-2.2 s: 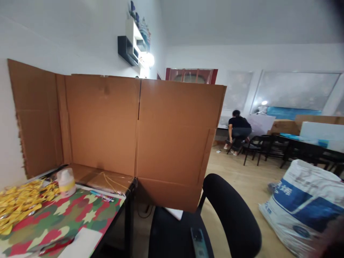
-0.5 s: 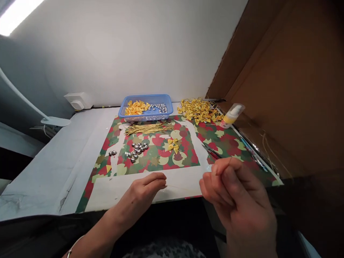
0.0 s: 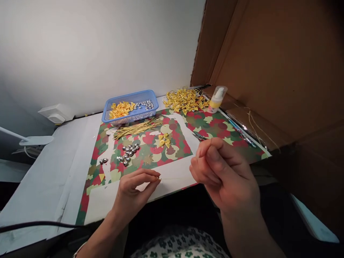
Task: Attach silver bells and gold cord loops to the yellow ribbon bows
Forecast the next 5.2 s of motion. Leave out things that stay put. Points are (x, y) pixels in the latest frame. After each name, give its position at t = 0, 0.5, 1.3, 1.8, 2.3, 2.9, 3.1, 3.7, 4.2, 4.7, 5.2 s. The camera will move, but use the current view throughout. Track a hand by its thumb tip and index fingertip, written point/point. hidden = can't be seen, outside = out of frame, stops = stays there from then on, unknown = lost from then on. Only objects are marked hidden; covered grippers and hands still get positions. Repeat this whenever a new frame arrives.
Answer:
needle with yellow thread: (177, 178) (175, 175) (170, 163) (167, 162) (175, 178) (177, 172) (176, 176) (168, 176) (168, 177) (169, 173) (171, 172)
left hand: (158, 180)/(157, 184) (153, 173)/(154, 178) (145, 172)/(144, 178) (128, 163)/(132, 167) (164, 181)/(168, 188) (162, 184)/(165, 190) (159, 180)/(160, 185) (154, 178)/(146, 181) (148, 180)/(136, 183) (145, 179)/(134, 181) (146, 187)/(142, 188)
right hand: (209, 145)/(200, 158) (208, 146)/(201, 159) (202, 125)/(198, 134) (197, 131)/(194, 136) (194, 131)/(190, 143) (200, 123)/(196, 135) (202, 128)/(196, 142) (196, 138)/(191, 151) (193, 143)/(189, 152) (201, 139)/(198, 146) (205, 136)/(201, 142)

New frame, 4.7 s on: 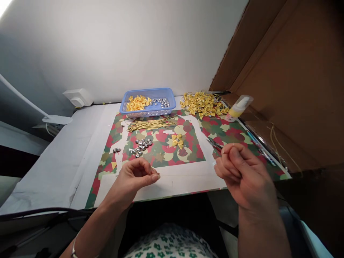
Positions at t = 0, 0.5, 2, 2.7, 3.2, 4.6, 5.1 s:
needle with yellow thread: (188, 175) (189, 175) (207, 169) (189, 170) (175, 171) hidden hidden
yellow ribbon bow: (178, 143) (178, 143) (179, 142) (172, 173) (166, 174) (173, 180) (174, 182)
left hand: (160, 176)/(148, 176) (160, 184)/(156, 184) (180, 144)/(179, 141) (172, 173)/(174, 167) (160, 167)/(162, 170) (167, 173)/(172, 175) (169, 175)/(173, 178)
right hand: (228, 147)/(223, 154) (232, 145)/(226, 151) (222, 159)/(213, 160) (174, 165)/(176, 177) (179, 170)/(174, 166) (178, 177)/(171, 182) (179, 178)/(172, 181)

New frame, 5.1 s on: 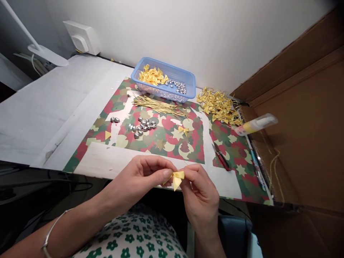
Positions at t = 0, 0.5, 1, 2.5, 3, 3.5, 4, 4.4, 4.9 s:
needle with yellow thread: hidden hidden hidden hidden (170, 177) (174, 175) (166, 171) (163, 167) (165, 166)
yellow ribbon bow: (175, 178) (176, 179) (175, 181) (174, 168) (150, 136) (159, 158) (155, 154) stops
silver bell: hidden hidden hidden hidden hidden hidden (138, 133) (150, 148) (161, 164)
left hand: (175, 171)/(179, 175) (177, 171)/(182, 174) (177, 174)/(180, 180) (172, 165)/(171, 169) (152, 135)/(149, 136) (157, 155)/(160, 159) (137, 135)/(138, 134) (150, 149)/(151, 148) (162, 166)/(165, 162)
right hand: (181, 175)/(174, 176) (180, 176)/(172, 176) (177, 177)/(174, 181) (180, 180)/(166, 179) (195, 202)/(189, 218) (196, 170)/(191, 173) (184, 165)/(179, 169) (170, 162)/(166, 165) (170, 163)/(164, 167)

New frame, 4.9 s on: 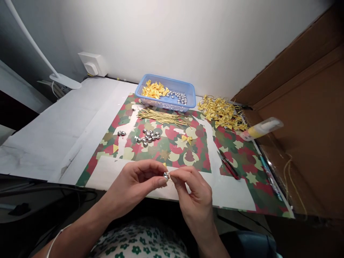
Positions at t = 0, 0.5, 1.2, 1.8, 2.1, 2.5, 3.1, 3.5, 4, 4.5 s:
needle with yellow thread: (170, 178) (177, 180) (191, 184) (188, 186) (175, 182) (172, 179) (172, 177) (173, 178) hidden hidden
yellow ribbon bow: (164, 166) (164, 166) (164, 167) (164, 166) (166, 167) (166, 167) (168, 171) (171, 170) (172, 173) (174, 174)
silver bell: (166, 176) (164, 173) (162, 170) (163, 172) (163, 174) (163, 175) (166, 177) (166, 178) (169, 180) (168, 185)
left hand: (168, 178)/(170, 174) (165, 179)/(170, 180) (160, 167)/(160, 167) (159, 162)/(163, 160) (159, 164)/(161, 169) (162, 167)/(164, 164) (158, 173)/(165, 175) (156, 175)/(166, 178) (157, 177)/(166, 182) (158, 178)/(169, 186)
right hand: (175, 175)/(170, 178) (176, 182)/(165, 180) (265, 211)/(264, 211) (233, 182)/(228, 184) (190, 175)/(190, 166) (184, 179)/(175, 177) (183, 183)/(174, 178) (182, 184)/(173, 182) (183, 184)/(173, 182) (186, 188)/(175, 177)

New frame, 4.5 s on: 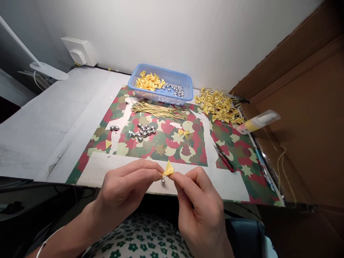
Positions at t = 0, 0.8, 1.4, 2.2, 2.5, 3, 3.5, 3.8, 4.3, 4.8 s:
needle with yellow thread: hidden hidden hidden hidden hidden (174, 155) (175, 153) (178, 151) (181, 151) hidden
yellow ribbon bow: (168, 171) (166, 176) (165, 176) (168, 175) (164, 182) (165, 182) (162, 182) (163, 182) (159, 165) (162, 161)
silver bell: (163, 181) (162, 183) (162, 184) (162, 187) (160, 189) (153, 194) (144, 201) (152, 193) (153, 183) (162, 177)
left hand: (152, 174)/(163, 182) (153, 177)/(161, 185) (155, 176)/(160, 181) (156, 177)/(167, 184) (154, 179)/(163, 174) (164, 180)/(164, 165) (163, 179)/(161, 174) (164, 181)/(161, 177) (161, 164)/(153, 165) (163, 158)/(155, 164)
right hand: (182, 183)/(170, 173) (179, 183)/(165, 179) (178, 185)/(165, 180) (180, 178)/(175, 168) (174, 176)/(165, 184) (179, 132)/(183, 136) (187, 126)/(192, 131) (194, 123)/(197, 130) (193, 142)/(196, 140) (167, 178)/(161, 174)

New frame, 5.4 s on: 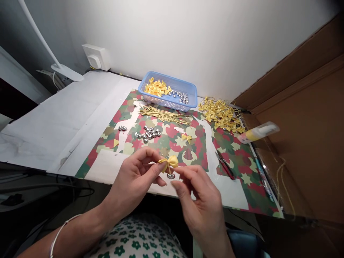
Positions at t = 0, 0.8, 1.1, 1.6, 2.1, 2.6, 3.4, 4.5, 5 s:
needle with yellow thread: hidden (193, 157) hidden hidden hidden hidden hidden hidden (195, 169)
yellow ribbon bow: (169, 163) (171, 184) (169, 181) (166, 184) (174, 182) (170, 177) (165, 181) (163, 171) (164, 170)
silver bell: (171, 176) (173, 179) (172, 176) (173, 180) (172, 191) (169, 185) (165, 177) hidden hidden
left hand: (171, 160)/(163, 163) (168, 178)/(164, 184) (167, 179)/(169, 172) (169, 176)/(168, 180) (164, 181)/(170, 187) (171, 179)/(171, 162) (161, 175)/(169, 165) (162, 167)/(163, 171) (160, 166)/(159, 172)
right hand: (178, 178)/(173, 172) (213, 136)/(211, 132) (182, 176)/(178, 171) (177, 182)/(170, 180) (180, 177)/(175, 181) (177, 178)/(175, 192) (178, 177)/(178, 191) unknown

